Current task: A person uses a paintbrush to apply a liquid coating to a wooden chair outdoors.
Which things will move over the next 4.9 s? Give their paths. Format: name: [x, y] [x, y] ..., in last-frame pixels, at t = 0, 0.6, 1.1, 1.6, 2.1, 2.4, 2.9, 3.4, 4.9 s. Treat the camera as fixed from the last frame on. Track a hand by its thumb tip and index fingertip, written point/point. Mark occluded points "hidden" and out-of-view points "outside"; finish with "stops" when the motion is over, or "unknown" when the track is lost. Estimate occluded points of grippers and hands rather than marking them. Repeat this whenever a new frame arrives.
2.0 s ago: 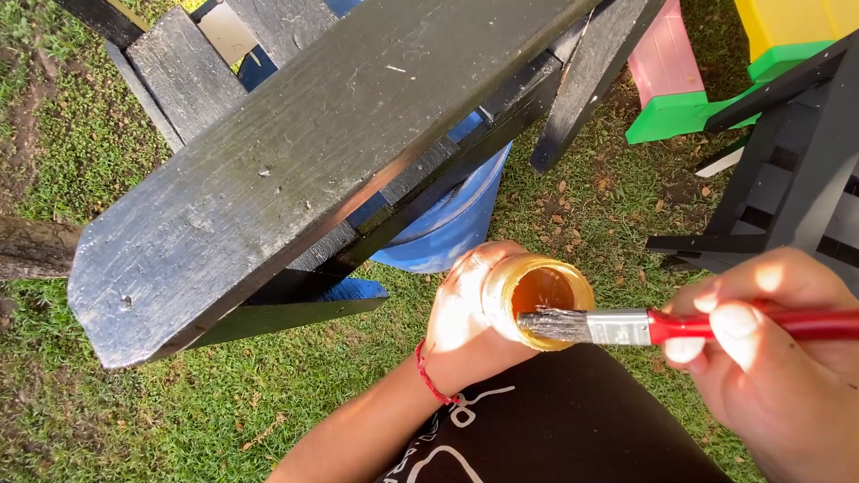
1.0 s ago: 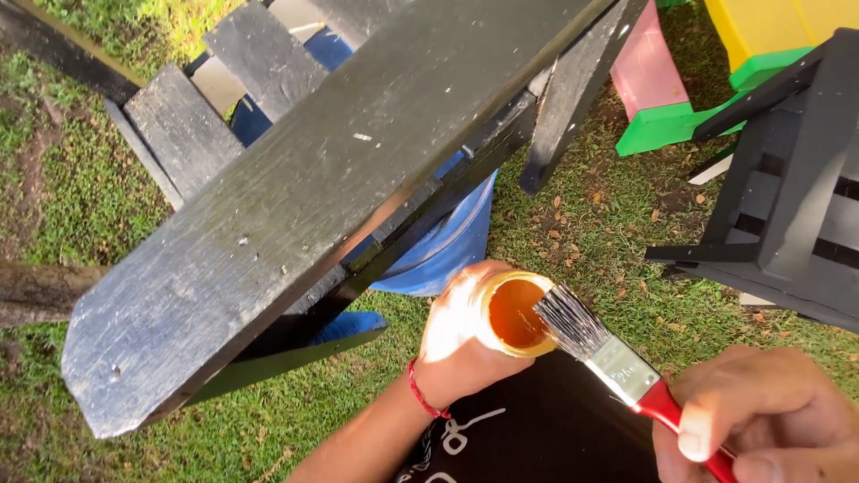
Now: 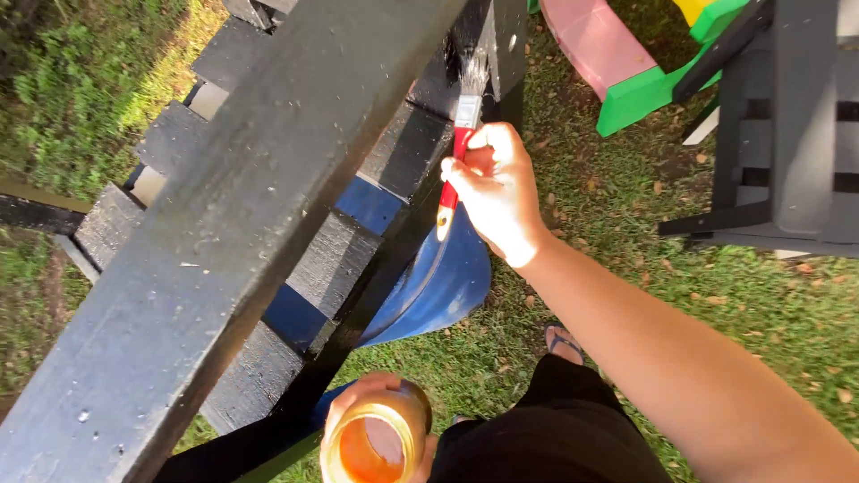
red-handled paintbrush: [463, 138] [443, 77] [473, 65] [453, 102] [425, 107] [449, 132] [465, 173] [434, 124] [490, 193]
open jar of amber varnish: [378, 432] [358, 423] [360, 414] [355, 423] [350, 430] [356, 438] outside outside outside
left hand: [435, 428]/[388, 387] [353, 432]/[349, 401] [347, 403]/[331, 387] [337, 433]/[336, 401] [334, 438]/[341, 402] [343, 445]/[354, 407] outside/[369, 429] outside/[356, 442] outside/[327, 461]
right hand: [446, 164]/[469, 154] [418, 92]/[428, 112] [447, 91]/[452, 111] [434, 117]/[435, 133] [414, 127]/[416, 140] [434, 146]/[430, 150] [452, 181]/[444, 190] [415, 144]/[415, 145] [481, 203]/[476, 212]

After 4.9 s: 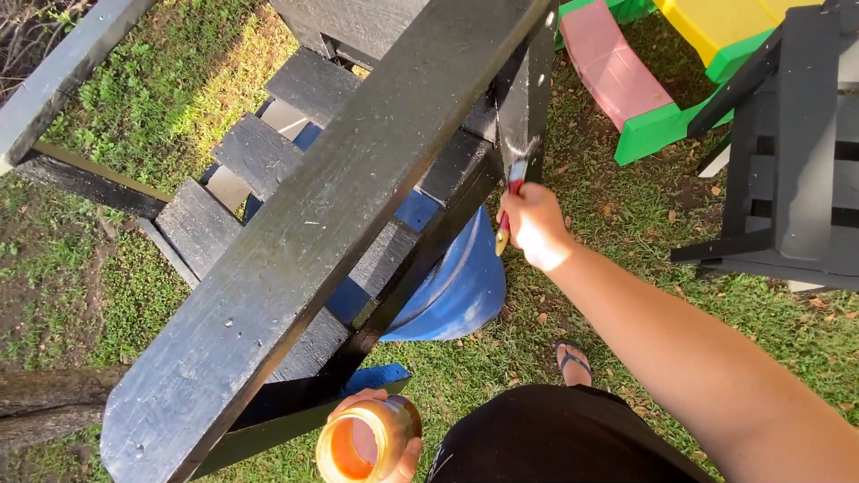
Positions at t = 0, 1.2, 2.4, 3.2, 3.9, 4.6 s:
red-handled paintbrush: [514, 189] [491, 126] [502, 175] [504, 173] [505, 168] [524, 201]
open jar of amber varnish: [369, 437] [357, 452] [360, 458] [361, 455] [361, 460] [368, 477]
left hand: [418, 431]/[369, 394] [404, 442]/[357, 408] [405, 450]/[356, 412] [407, 446]/[359, 411] [407, 451]/[360, 416] [412, 465]/[369, 432]
right hand: [505, 198]/[501, 205] [478, 140]/[480, 145] [493, 186]/[491, 194] [497, 179]/[493, 185] [495, 182]/[490, 182] [527, 212]/[528, 228]

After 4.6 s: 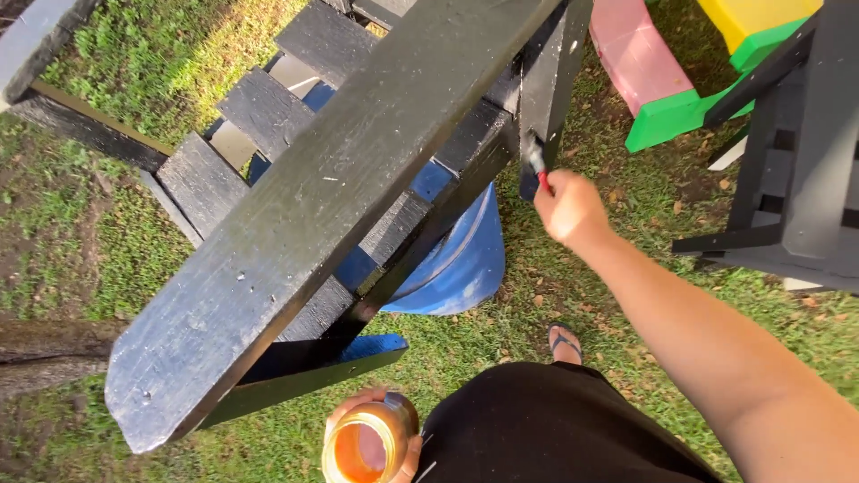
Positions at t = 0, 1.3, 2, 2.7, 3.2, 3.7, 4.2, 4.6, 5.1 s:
red-handled paintbrush: [542, 177] [504, 122] [513, 122] [541, 106] [545, 85] [520, 198] [521, 163] [532, 197] [528, 181]
open jar of amber varnish: [372, 437] [374, 448] [379, 438] [379, 435] [376, 444] [379, 447] [388, 446] [384, 456] [379, 459]
left hand: [416, 429]/[374, 394] [419, 441]/[374, 402] [398, 453]/[378, 395] [397, 446]/[381, 395] [391, 448]/[381, 402] [415, 438]/[377, 403] [430, 442]/[384, 405] [429, 457]/[384, 417] [422, 454]/[374, 420]
right hand: [544, 189]/[543, 205] [516, 85]/[510, 106] [515, 91]/[510, 111] [530, 112]/[526, 127] [536, 86]/[530, 107] [516, 196]/[510, 206] [522, 172]/[510, 174] [528, 198]/[517, 207] [526, 182]/[515, 196]

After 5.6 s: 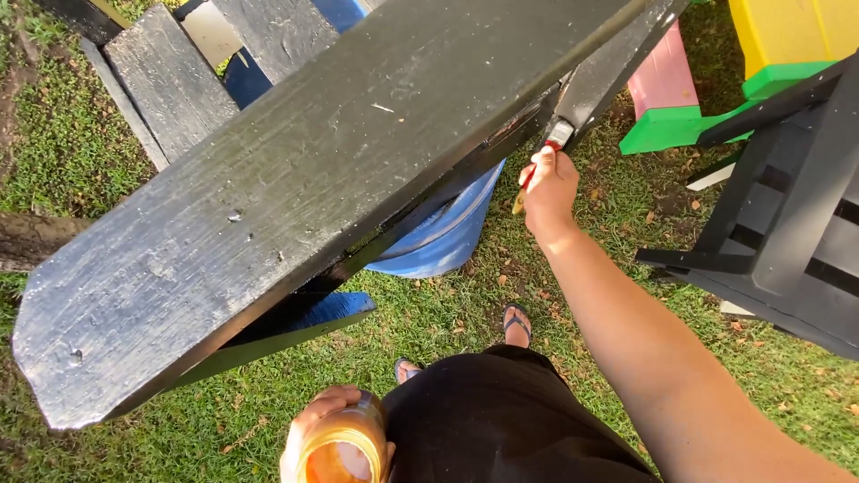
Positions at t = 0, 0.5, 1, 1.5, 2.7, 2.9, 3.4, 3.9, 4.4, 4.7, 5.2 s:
red-handled paintbrush: [549, 149] [537, 161] [549, 148] [560, 131] [593, 96] [631, 77] [636, 66] [626, 45] [541, 168] [544, 168] [576, 165]
open jar of amber varnish: [345, 439] [340, 443] [336, 446] [328, 445] [329, 441] [332, 437] [335, 436] [335, 447] stops
left hand: [393, 442]/[343, 400] [387, 451]/[342, 403] [384, 447]/[337, 404] [373, 442]/[331, 403] [360, 447]/[330, 393] [369, 449]/[333, 390] [356, 455]/[341, 389] [351, 476]/[342, 395] [346, 462]/[339, 408] [385, 452]/[338, 406] [386, 446]/[340, 408]
right hand: [549, 151]/[534, 161] [533, 163]/[522, 178] [549, 142]/[540, 148] [558, 132]/[542, 150] [581, 96]/[584, 105] [609, 83]/[608, 100] [622, 72]/[615, 83] [614, 53]/[596, 76] [545, 165]/[530, 173] [542, 179]/[529, 194] [564, 174]/[561, 199]

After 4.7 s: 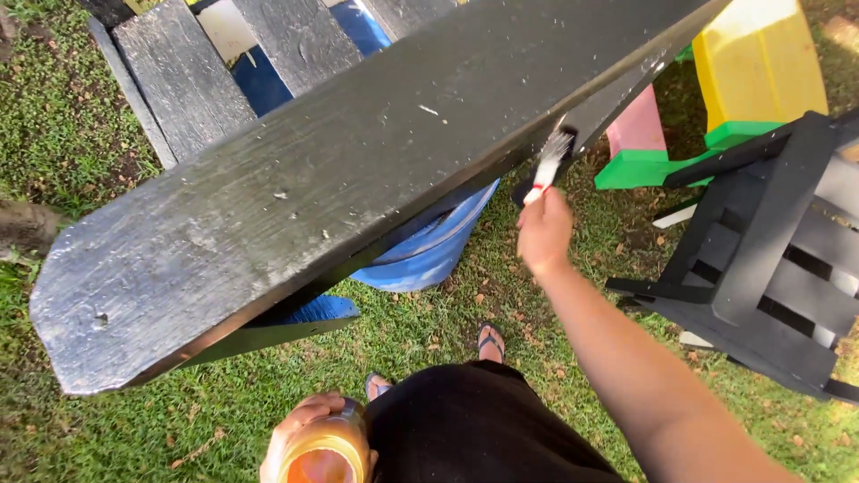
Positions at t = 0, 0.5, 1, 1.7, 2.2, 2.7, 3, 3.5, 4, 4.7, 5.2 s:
red-handled paintbrush: [540, 188] [568, 187] [566, 184] [519, 251] [530, 318] outside [547, 462] outside [575, 433] [561, 232] [537, 168]
open jar of amber varnish: [326, 449] [325, 447] [324, 451] [361, 447] [437, 404] [441, 434] [430, 461] outside [449, 468] [441, 391] [421, 396]
left hand: [373, 454]/[328, 405] [376, 446]/[331, 405] [377, 445]/[320, 404] [414, 427]/[360, 396] [470, 415]/[434, 365] [470, 465]/[428, 387] outside/[424, 405] outside/[422, 431] outside/[444, 415] [477, 392]/[445, 342] [442, 394]/[410, 355]
right hand: [537, 197]/[524, 210] [556, 195]/[553, 218] [565, 191]/[563, 213] [519, 257]/[519, 255] unknown

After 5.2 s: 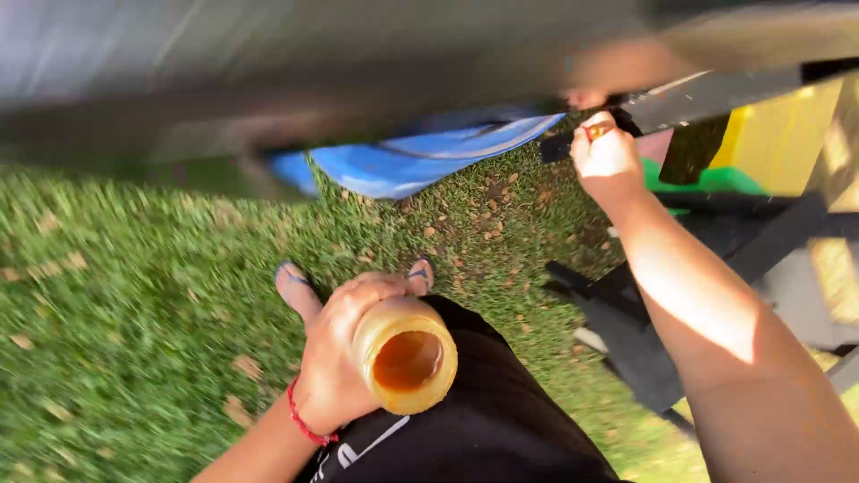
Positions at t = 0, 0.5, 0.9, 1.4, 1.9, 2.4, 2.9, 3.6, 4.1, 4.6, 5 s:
red-handled paintbrush: [597, 129] [598, 145] [555, 211] [544, 212] [539, 163] [525, 182] [516, 181] [554, 155] [502, 181] [572, 148] [537, 162]
open jar of amber varnish: [404, 352] [360, 402] [332, 446] [468, 415] [504, 297] [485, 263] [468, 256] [474, 256] [453, 257] [473, 254] [466, 254]
left hand: [433, 358]/[406, 293] [378, 402]/[341, 356] [359, 439]/[316, 389] [497, 404]/[474, 351] [533, 315]/[515, 256] [489, 230]/[476, 239] [502, 283]/[481, 228] [505, 283]/[481, 229] [484, 284]/[460, 229] [505, 282]/[476, 228] [498, 282]/[469, 226]
right hand: [582, 132]/[587, 135] [590, 142]/[582, 144] [545, 234]/[554, 202] [536, 226]/[543, 212] [532, 168]/[533, 158] [519, 187]/[517, 180] [513, 179]/[505, 178] [549, 158]/[541, 154] [501, 179]/[495, 179] [564, 153]/[556, 154] [533, 161]/[527, 155]

